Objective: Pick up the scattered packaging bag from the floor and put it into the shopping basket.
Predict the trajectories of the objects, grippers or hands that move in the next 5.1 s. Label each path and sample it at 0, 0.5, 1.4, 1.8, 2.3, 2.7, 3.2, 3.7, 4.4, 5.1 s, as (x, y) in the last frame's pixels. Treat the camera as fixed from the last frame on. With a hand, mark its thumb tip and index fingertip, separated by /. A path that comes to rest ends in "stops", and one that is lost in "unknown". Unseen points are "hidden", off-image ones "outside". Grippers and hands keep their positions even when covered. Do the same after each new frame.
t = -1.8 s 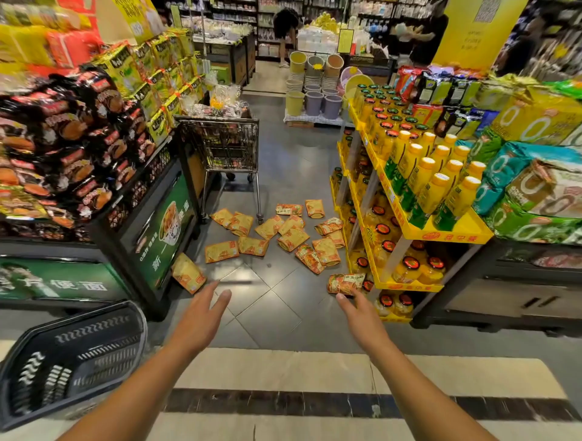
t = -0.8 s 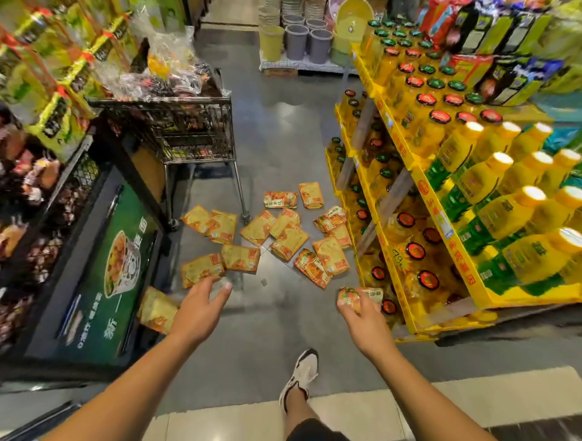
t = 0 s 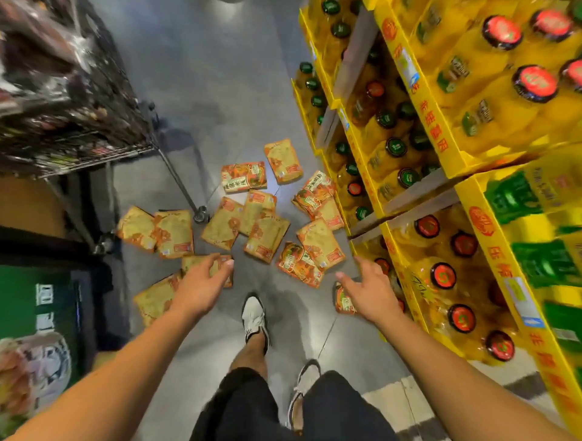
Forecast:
yellow-orange rice noodle pouch: (266, 237) (266, 237) (267, 240) (253, 241) (217, 284) (169, 431) outside outside outside outside
yellow-orange rice noodle pouch: (320, 243) (320, 243) (317, 249) (310, 251) (265, 269) (236, 372) outside outside outside outside
left hand: (233, 260)/(224, 255) (255, 225)/(247, 224) (264, 235)/(263, 235) (249, 249)/(247, 250) (218, 295)/(218, 318) outside outside outside outside outside
right hand: (338, 272)/(357, 257) (315, 247)/(325, 243) (321, 241)/(320, 239) (314, 256)/(314, 259) (269, 278)/(282, 292) (227, 399)/(221, 390) outside outside outside outside

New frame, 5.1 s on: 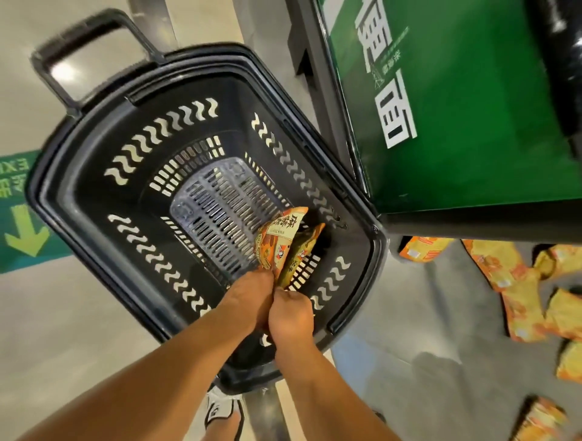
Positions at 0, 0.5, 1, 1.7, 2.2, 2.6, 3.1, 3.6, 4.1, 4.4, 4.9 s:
yellow-orange rice noodle pouch: (277, 240) (299, 233) stops
yellow-orange rice noodle pouch: (301, 256) (302, 271) stops
yellow-orange rice noodle pouch: (540, 421) (540, 421) (540, 421) (540, 421) (540, 421) (540, 421) (535, 433) outside outside outside outside
left hand: (270, 291)/(268, 282) (374, 347)/(358, 279) unknown
right hand: (280, 289)/(267, 297) (465, 396)/(460, 344) outside outside outside outside outside outside outside outside outside

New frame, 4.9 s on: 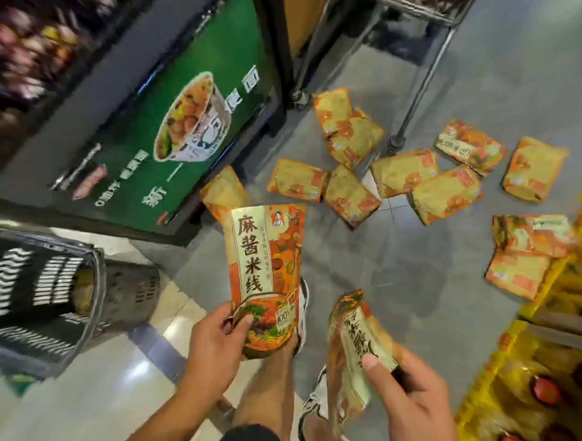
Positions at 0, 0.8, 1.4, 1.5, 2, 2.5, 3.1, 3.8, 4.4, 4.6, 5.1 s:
yellow-orange rice noodle pouch: (265, 275) outside outside outside outside (60, 271) (42, 271) (63, 274) (79, 285) stops
yellow-orange rice noodle pouch: (356, 359) outside outside outside (88, 285) (96, 288) (95, 280) (98, 289) stops
left hand: (249, 316)/(252, 304) outside outside outside outside (56, 297)/(60, 291) (29, 273)/(29, 273) (58, 290)/(67, 286) (29, 337)/(52, 305) (98, 322)/(110, 288) (182, 252)/(183, 248)
right hand: (357, 364)/(356, 342) outside outside outside (58, 285)/(70, 285) (77, 279)/(74, 282) (72, 289)/(71, 289) (60, 310)/(50, 314) (129, 348)/(144, 320) (207, 370)/(225, 339) (281, 308)/(309, 288)

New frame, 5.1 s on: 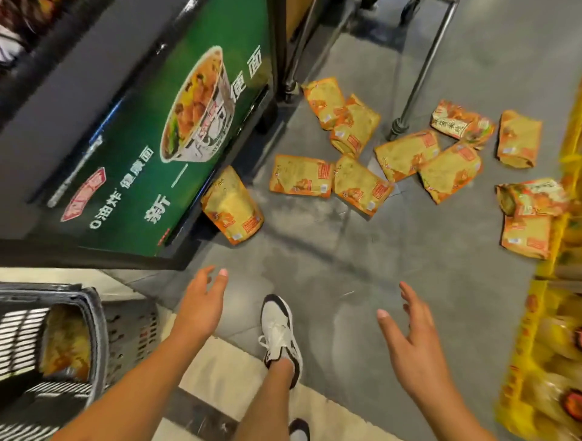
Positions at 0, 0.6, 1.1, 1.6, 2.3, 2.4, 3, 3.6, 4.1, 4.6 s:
yellow-orange rice noodle pouch: (232, 206) (232, 206) (229, 203) (243, 202) (268, 210) (261, 222) outside outside outside outside
yellow-orange rice noodle pouch: (301, 175) (301, 175) (299, 169) (307, 181) (358, 214) (362, 225) outside outside outside outside
left hand: (225, 269)/(217, 265) (213, 197)/(213, 219) (220, 215)/(220, 213) (246, 213)/(233, 204) (259, 225)/(269, 243) (252, 238)/(264, 251) outside outside outside outside/(6, 367)
right hand: (382, 313)/(401, 283) (321, 165)/(329, 157) (313, 153)/(308, 155) (308, 177)/(312, 181) (351, 230)/(380, 256) (353, 248)/(388, 286) outside outside outside (8, 362)/(21, 369)

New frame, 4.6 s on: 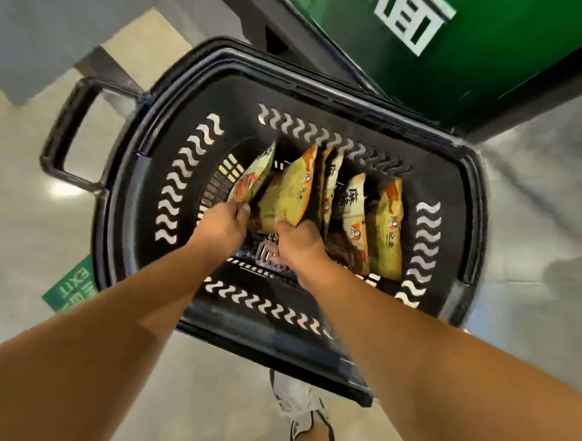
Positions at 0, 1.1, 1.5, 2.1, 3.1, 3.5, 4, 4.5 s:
yellow-orange rice noodle pouch: (253, 177) (235, 178) stops
yellow-orange rice noodle pouch: (289, 191) (269, 199) stops

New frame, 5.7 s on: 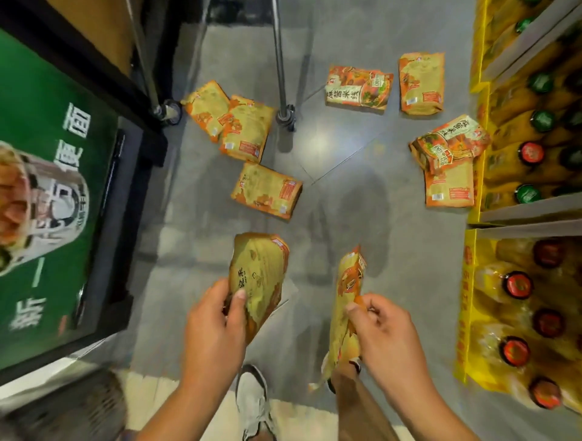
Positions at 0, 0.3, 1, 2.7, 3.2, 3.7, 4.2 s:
yellow-orange rice noodle pouch: (257, 282) (121, 428) outside outside outside hidden hidden
yellow-orange rice noodle pouch: (346, 314) outside outside outside outside hidden hidden
left hand: (239, 290)/(242, 303) outside outside outside outside outside (284, 257)/(278, 246)
right hand: (349, 306)/(360, 328) (235, 428)/outside outside outside outside outside (457, 288)/(482, 274)

